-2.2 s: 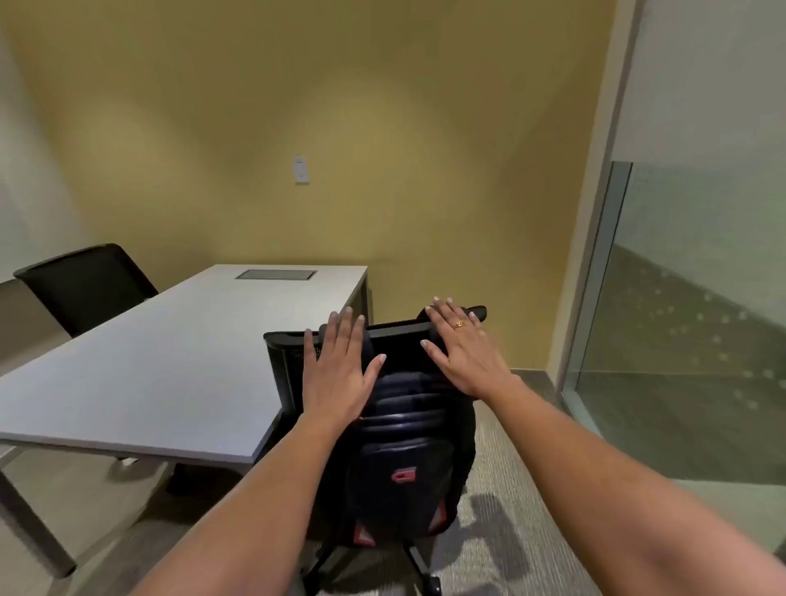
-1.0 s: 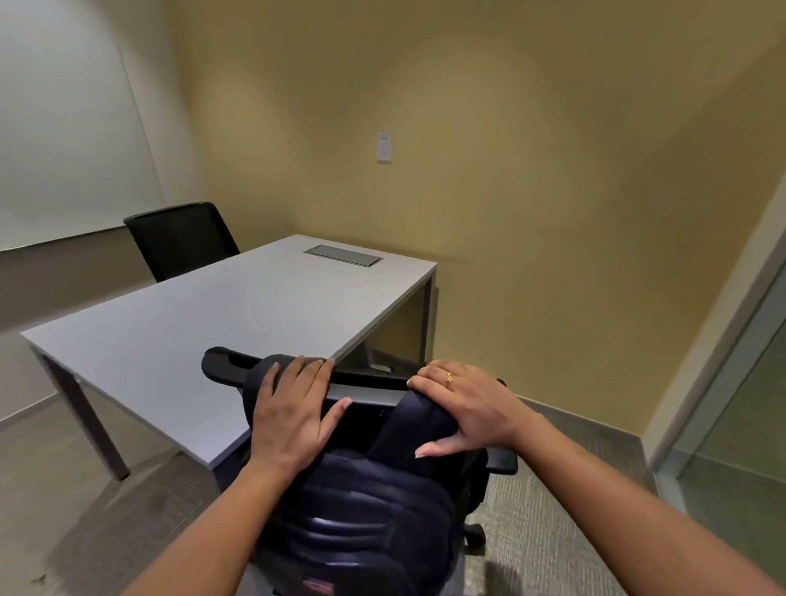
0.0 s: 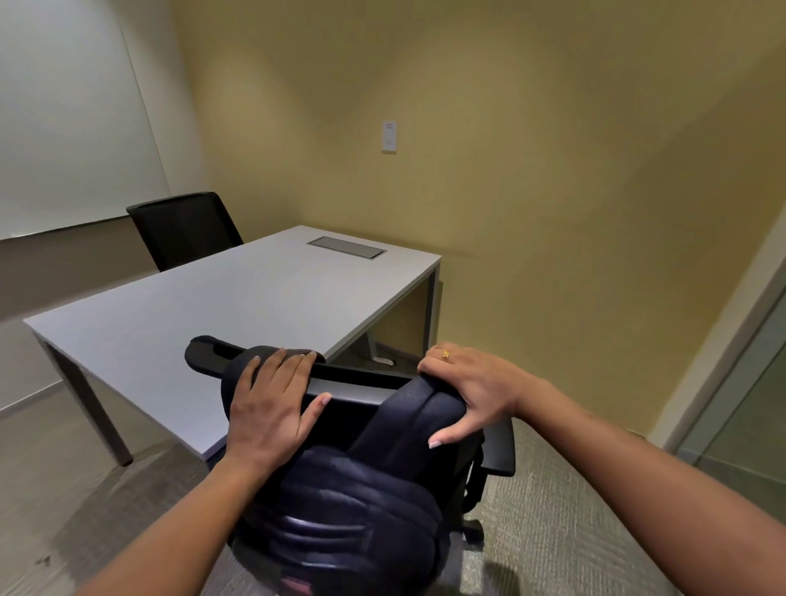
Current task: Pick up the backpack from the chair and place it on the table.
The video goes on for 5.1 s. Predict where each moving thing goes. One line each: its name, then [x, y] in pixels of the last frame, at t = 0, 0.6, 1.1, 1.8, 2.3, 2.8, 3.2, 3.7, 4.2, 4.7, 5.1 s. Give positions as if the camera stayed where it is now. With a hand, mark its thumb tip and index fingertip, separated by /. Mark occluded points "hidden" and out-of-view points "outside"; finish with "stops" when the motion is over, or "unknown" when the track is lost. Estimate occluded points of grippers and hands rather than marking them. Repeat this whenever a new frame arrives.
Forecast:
black backpack with red logo: [344, 506] [341, 519] [322, 525] [278, 523] [239, 519] [214, 515] [221, 534] [220, 594] outside outside outside
left hand: [324, 375]/[301, 367] [329, 376]/[305, 377] [318, 409]/[309, 376] [232, 390]/[286, 356] [193, 393]/[241, 343] [156, 401]/[186, 328] [141, 415]/[178, 350] [136, 470]/[195, 362] outside/[262, 426] [342, 557]/[369, 468] [509, 566]/[478, 478]
right hand: [424, 437]/[429, 377] [430, 451]/[441, 376] [408, 482]/[413, 390] [379, 483]/[404, 403] [334, 487]/[375, 407] [302, 472]/[350, 393] [286, 461]/[333, 390] [275, 447]/[324, 370] [327, 449]/[378, 337] [536, 497]/[581, 352] [766, 562]/[768, 409]

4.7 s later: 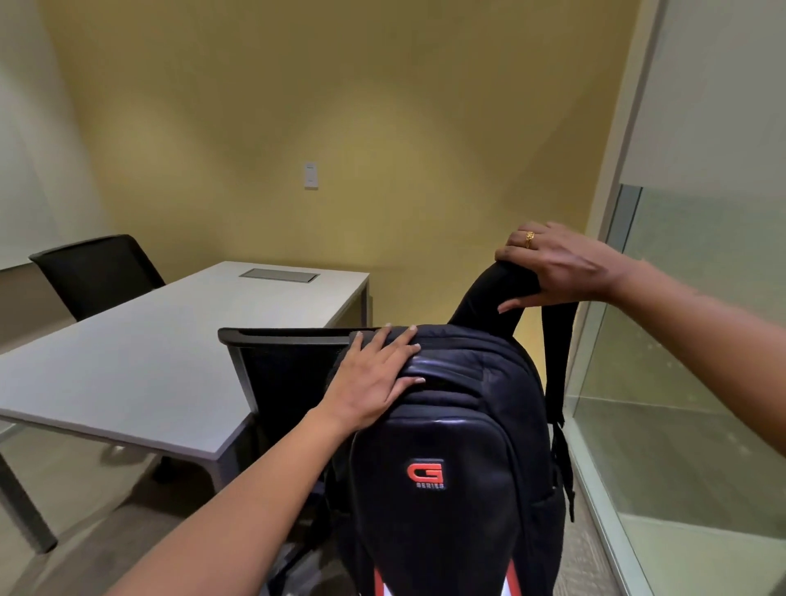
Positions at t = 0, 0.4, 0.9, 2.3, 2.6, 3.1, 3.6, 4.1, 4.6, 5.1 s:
black backpack with red logo: [448, 465] [492, 458] [624, 437] [553, 265] [523, 245] [439, 227] [376, 217] [335, 217] stops
left hand: [424, 367]/[411, 352] [494, 348]/[468, 338] [638, 322]/[600, 317] [549, 218]/[538, 199] [513, 209]/[504, 197] [429, 192]/[425, 181] [365, 174]/[356, 171] [323, 182]/[315, 181] [319, 189]/[306, 186] [315, 187]/[300, 184]
right hand: [500, 307]/[504, 259] [569, 307]/[567, 272] [658, 331]/[643, 303] [563, 220]/[560, 202] [523, 209]/[518, 198] [439, 193]/[433, 184] [369, 175]/[365, 168] [324, 184]/[319, 177] [321, 191]/[314, 184] [319, 199]/[318, 188]

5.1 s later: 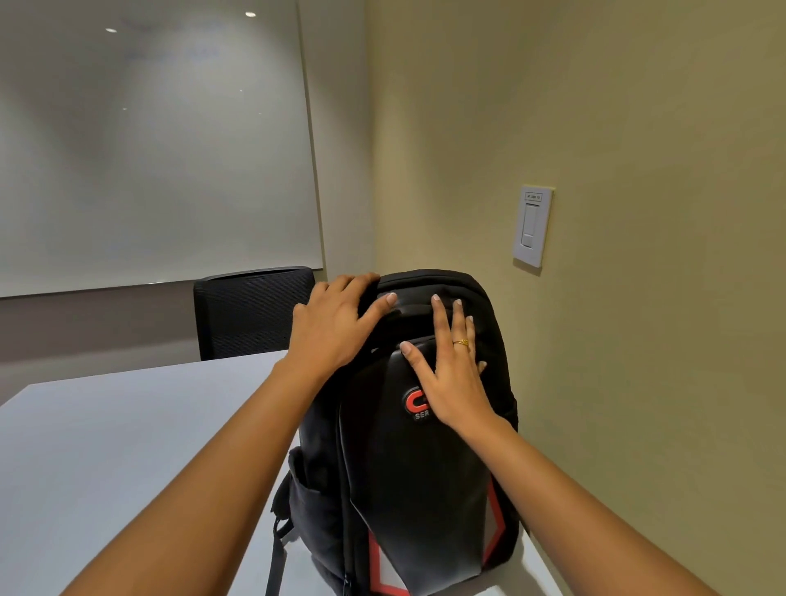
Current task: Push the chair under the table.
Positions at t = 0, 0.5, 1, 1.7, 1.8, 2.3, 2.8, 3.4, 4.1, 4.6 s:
black backpack with red logo: [405, 436] [386, 437] [406, 444] [473, 434] [479, 436] [489, 428] [492, 432] [493, 438] [489, 417] [489, 417]
left hand: [394, 294]/[374, 268] [390, 305]/[368, 273] [421, 277]/[429, 271] [491, 278]/[492, 273] [501, 281]/[496, 273] [506, 303]/[502, 276] [500, 335]/[484, 303] [485, 346]/[471, 314] [428, 468]/[417, 424] outside
right hand: [404, 340]/[439, 292] [415, 322]/[420, 281] [373, 338]/[413, 293] [516, 350]/[492, 303] [539, 344]/[509, 302] [502, 325]/[527, 291] [502, 328]/[537, 291] [490, 343]/[525, 300] [415, 492]/[439, 436] outside

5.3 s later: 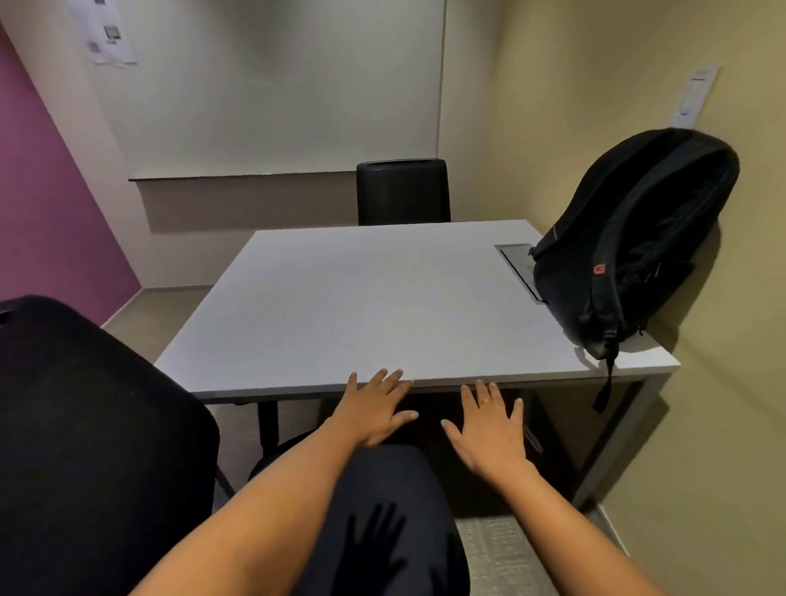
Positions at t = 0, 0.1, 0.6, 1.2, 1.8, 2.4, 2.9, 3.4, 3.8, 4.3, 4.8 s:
black mesh-back office chair: [184, 504] [184, 504] [184, 504] [184, 504] [97, 563] [60, 556] [31, 588] outside outside [227, 542] [334, 466]
left hand: [415, 409]/[411, 375] [391, 419]/[390, 384] [297, 450]/[315, 403] [57, 444]/[110, 382] outside outside outside outside outside/[46, 441] [160, 446]/[198, 366] [332, 370]/[321, 318]
right hand: [443, 412]/[465, 377] [419, 427]/[445, 391] [335, 509]/[382, 460] [57, 523]/[146, 462] outside outside outside outside/[17, 510] [29, 565]/[121, 493] [234, 442]/[278, 388] [385, 361]/[399, 323]

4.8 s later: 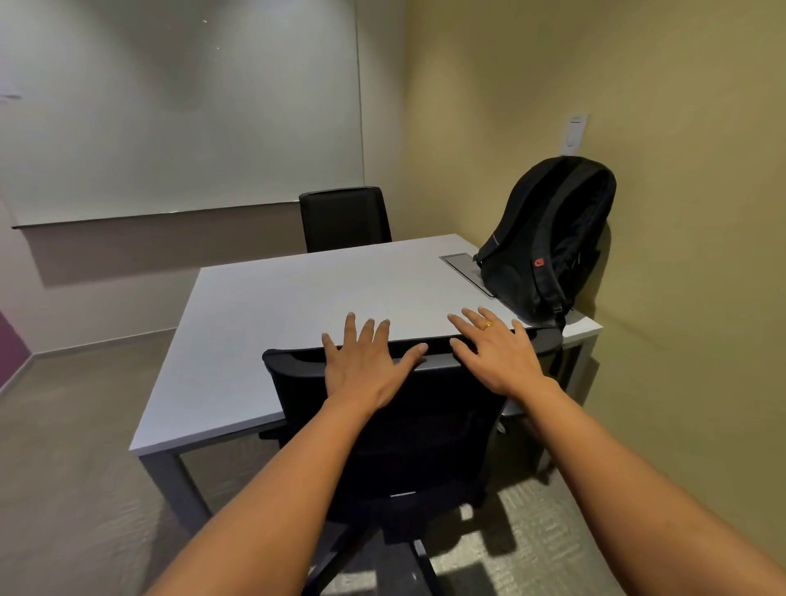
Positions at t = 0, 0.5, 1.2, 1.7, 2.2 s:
black mesh-back office chair: [408, 440] [473, 387] [482, 368] [479, 371] [482, 379]
left hand: [424, 346]/[385, 314] [472, 307]/[425, 288] [460, 296]/[422, 282] [463, 295]/[425, 281] [459, 285]/[424, 252]
right hand: [452, 336]/[449, 309] [488, 301]/[478, 282] [483, 292]/[475, 272] [485, 291]/[477, 273] [482, 281]/[488, 248]

